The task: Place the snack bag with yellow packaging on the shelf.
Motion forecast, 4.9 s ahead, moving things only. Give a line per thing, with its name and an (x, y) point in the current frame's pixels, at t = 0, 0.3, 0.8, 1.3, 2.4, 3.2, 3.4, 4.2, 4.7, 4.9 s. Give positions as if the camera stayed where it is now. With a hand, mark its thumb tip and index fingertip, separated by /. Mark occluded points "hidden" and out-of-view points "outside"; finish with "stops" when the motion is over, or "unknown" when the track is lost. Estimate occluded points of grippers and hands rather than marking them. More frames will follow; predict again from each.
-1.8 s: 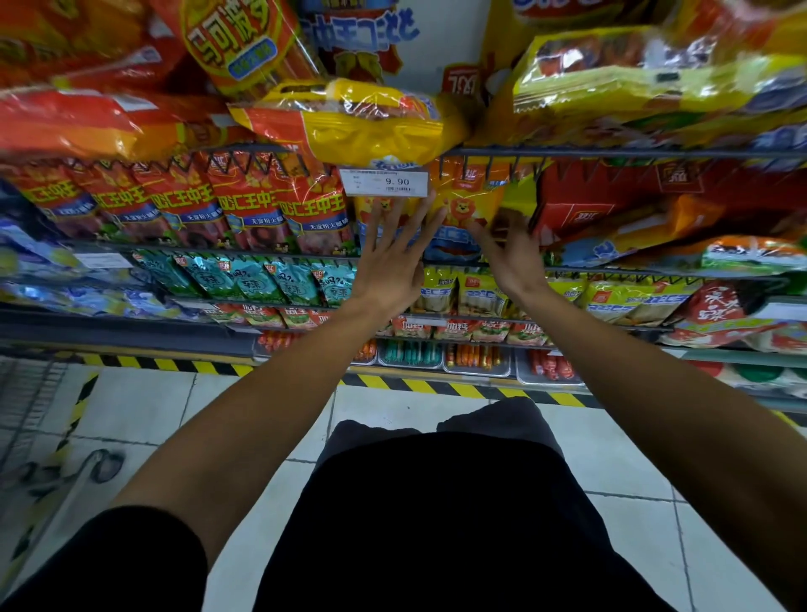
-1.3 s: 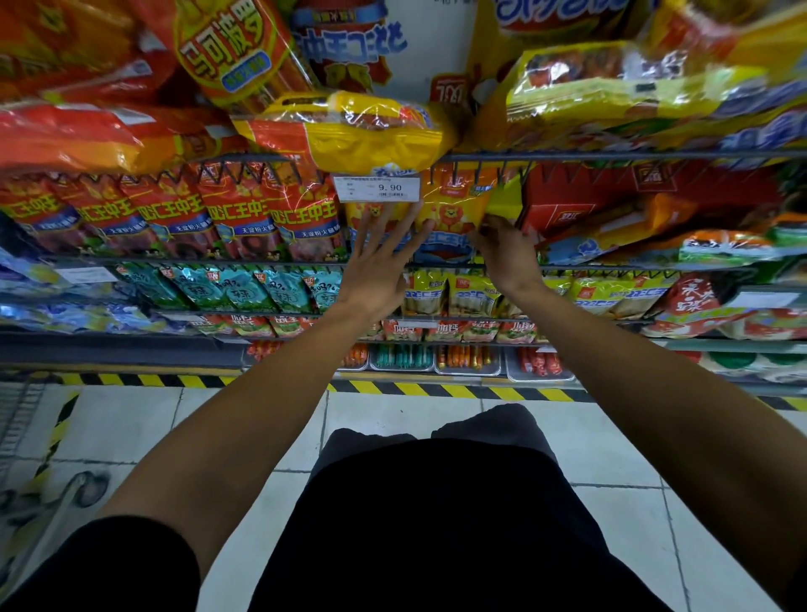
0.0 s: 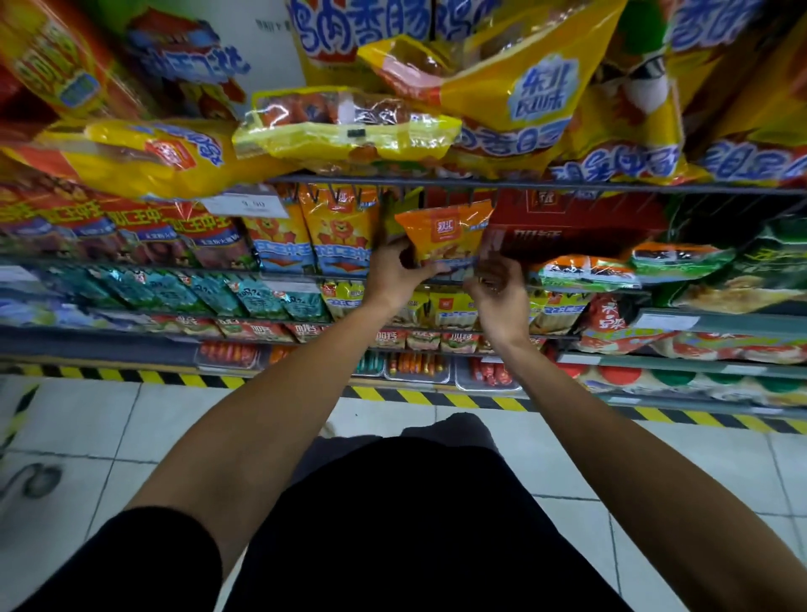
small orange and blue sausage pack: (446, 237) (438, 240) (427, 232) (411, 230) stops
small orange and blue sausage pack: (586, 274) (586, 274) (586, 274) (586, 274) (586, 274) (586, 274) (586, 274) (570, 273) (534, 252) (512, 248)
left hand: (445, 264)/(428, 249) (422, 267)/(406, 244) (378, 279)/(383, 248) (367, 284)/(382, 236) (373, 262)/(391, 206) (371, 273)/(383, 222) (377, 292)/(384, 242) (545, 293)/(537, 247) (520, 274)/(500, 245) (501, 261)/(488, 245)
right hand: (469, 281)/(485, 261) (436, 264)/(442, 253) (428, 253)/(442, 261) (419, 250)/(442, 269) (441, 232)/(441, 241) (439, 272)/(441, 225) (457, 298)/(455, 251) (589, 315)/(614, 287) (568, 298)/(590, 249) (547, 277)/(566, 241)

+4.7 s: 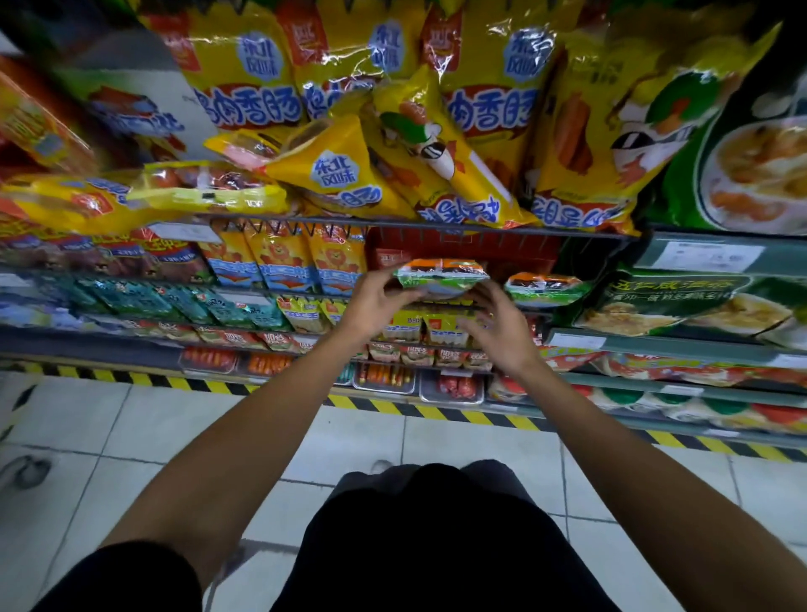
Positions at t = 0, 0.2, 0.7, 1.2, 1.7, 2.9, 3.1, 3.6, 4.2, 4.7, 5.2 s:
small orange and blue sausage pack: (440, 276) (419, 272) (392, 276) (376, 306) (381, 317) (421, 265) (420, 262) (412, 262) stops
left hand: (419, 295)/(409, 269) (402, 284)/(397, 269) (363, 282)/(360, 286) (345, 336)/(352, 341) (366, 330)/(361, 295) (393, 278)/(393, 269) (387, 270)/(390, 273) (370, 285)/(371, 259) (374, 285)/(390, 245) (394, 311)/(409, 285) (519, 309)/(517, 269)
right hand: (457, 317)/(484, 275) (439, 299)/(464, 267) (427, 316)/(453, 283) (409, 310)/(421, 291) (379, 305)/(395, 277) (430, 282)/(429, 287) (431, 275)/(446, 301) (422, 274)/(435, 301) (414, 286)/(429, 242) (476, 330)/(476, 307) (546, 312)/(559, 297)

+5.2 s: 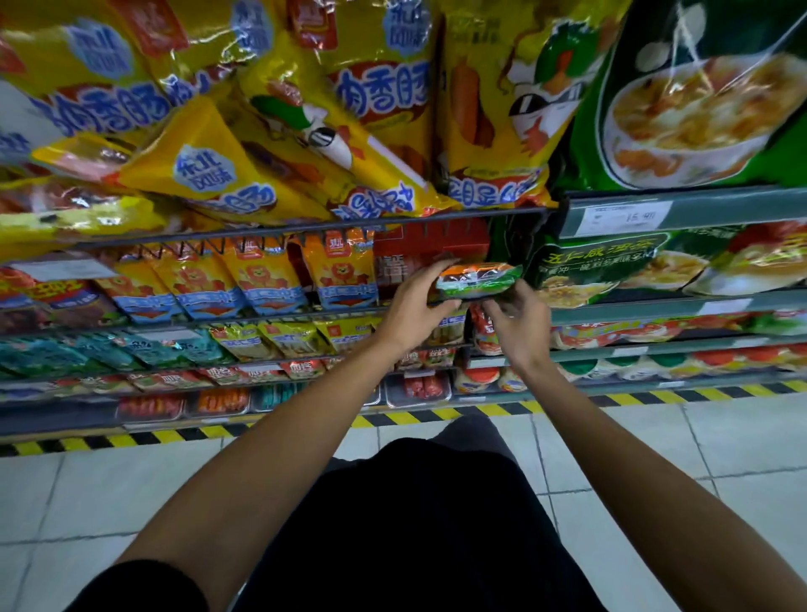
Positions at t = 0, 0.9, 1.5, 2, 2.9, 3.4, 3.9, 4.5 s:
small orange and blue sausage pack: (475, 280) (415, 311) (423, 330) (428, 307) (441, 257) (425, 259) (423, 257) (428, 270)
left hand: (459, 299)/(451, 259) (371, 329)/(374, 314) (406, 356)/(403, 311) (404, 332)/(398, 304) (420, 283)/(413, 280) (407, 279)/(397, 298) (405, 278)/(394, 302) (371, 325)/(369, 298)
right hand: (487, 299)/(498, 281) (455, 321)/(454, 301) (415, 343)/(420, 304) (438, 329)/(448, 292) (451, 274)/(461, 291) (443, 272)/(447, 291) (442, 272)/(444, 290) (453, 302)/(458, 275)

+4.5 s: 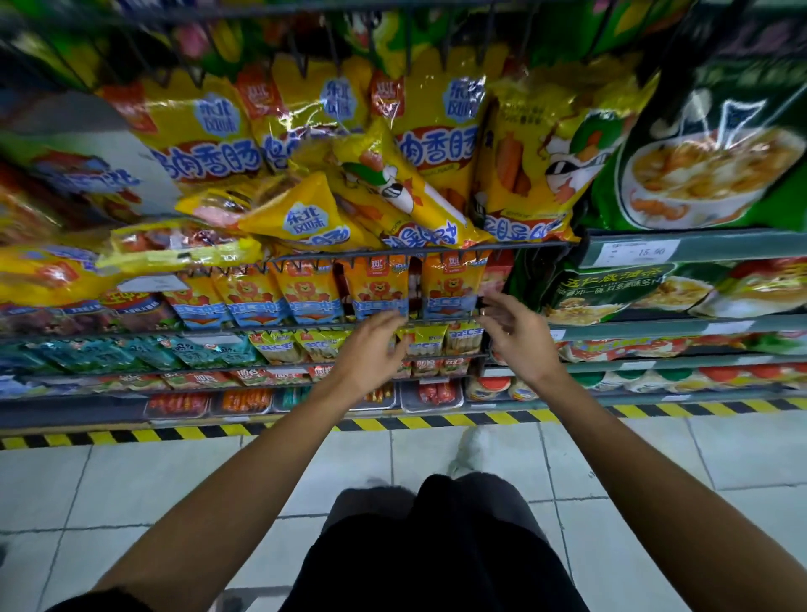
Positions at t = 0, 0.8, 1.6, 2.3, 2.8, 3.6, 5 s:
yellow chicken sausage bag: (549, 154) (531, 154) (611, 176) (517, 202) (516, 257) (600, 190) (538, 168)
left hand: (408, 338)/(404, 313) (542, 199)/(479, 120) (512, 233)/(473, 173) (531, 227)/(490, 184) (520, 190)/(497, 180) (575, 233)/(570, 171) (517, 191)/(493, 209)
right hand: (481, 320)/(485, 295) (564, 177)/(608, 121) (658, 188)/(682, 199) (613, 224)/(547, 243) (543, 273)/(545, 219) (615, 211)/(636, 171) (599, 163)/(586, 191)

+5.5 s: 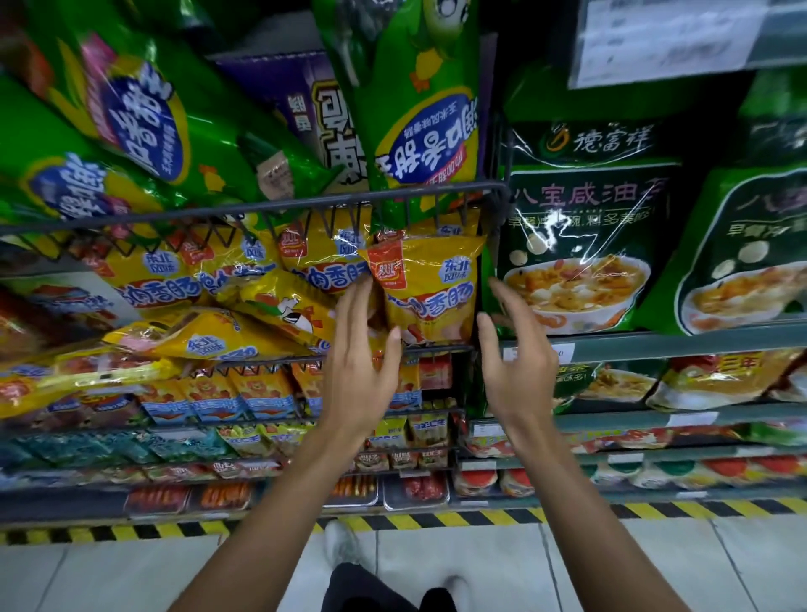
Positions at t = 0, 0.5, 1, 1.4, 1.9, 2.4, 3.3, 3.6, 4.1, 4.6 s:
yellow chicken sausage bag: (293, 309) (293, 309) (293, 309) (293, 309) (288, 306) (387, 320) (356, 340) (336, 325) (320, 291) (343, 292)
left hand: (397, 321)/(369, 281) (427, 317)/(422, 265) (405, 316)/(413, 266) (309, 375)/(315, 335) (269, 375)/(272, 333) (276, 386)/(255, 325) (293, 313)/(288, 285) (283, 304)/(266, 277) (296, 324)/(285, 292) (318, 320)/(308, 289)
right hand: (482, 313)/(492, 282) (431, 310)/(452, 255) (434, 293)/(449, 248) (333, 356)/(343, 293) (324, 319)/(336, 284) (382, 354)/(410, 329) (331, 389)/(328, 405) (336, 369)/(362, 326) (346, 321)/(352, 299) (364, 314)/(366, 304)

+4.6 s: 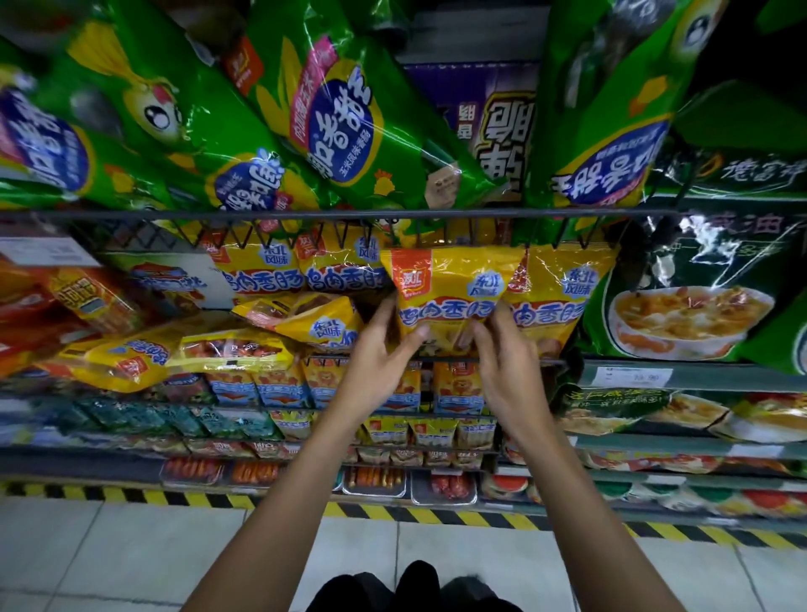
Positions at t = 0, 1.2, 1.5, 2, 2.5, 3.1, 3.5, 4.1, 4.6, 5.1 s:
yellow chicken sausage bag: (451, 298) (441, 281) (451, 280) (451, 281) (442, 290) stops
yellow chicken sausage bag: (306, 321) (306, 321) (306, 321) (306, 321) (306, 321) (328, 317) (357, 320) (380, 322) (345, 290) (363, 303)
left hand: (427, 324)/(412, 291) (441, 318)/(442, 270) (463, 298)/(464, 249) (484, 292)/(487, 247) (374, 389)/(376, 350) (318, 392)/(305, 348) (306, 382)/(303, 334) (333, 372)/(325, 320) (326, 323)/(315, 289) (333, 325)/(326, 301)
right hand: (475, 323)/(473, 312) (451, 319)/(462, 272) (498, 303)/(525, 257) (492, 308)/(526, 259) (450, 366)/(455, 326) (336, 331)/(361, 326) (356, 341)/(378, 354) (383, 332)/(411, 358) (353, 302)/(367, 305) (358, 338)/(397, 304)

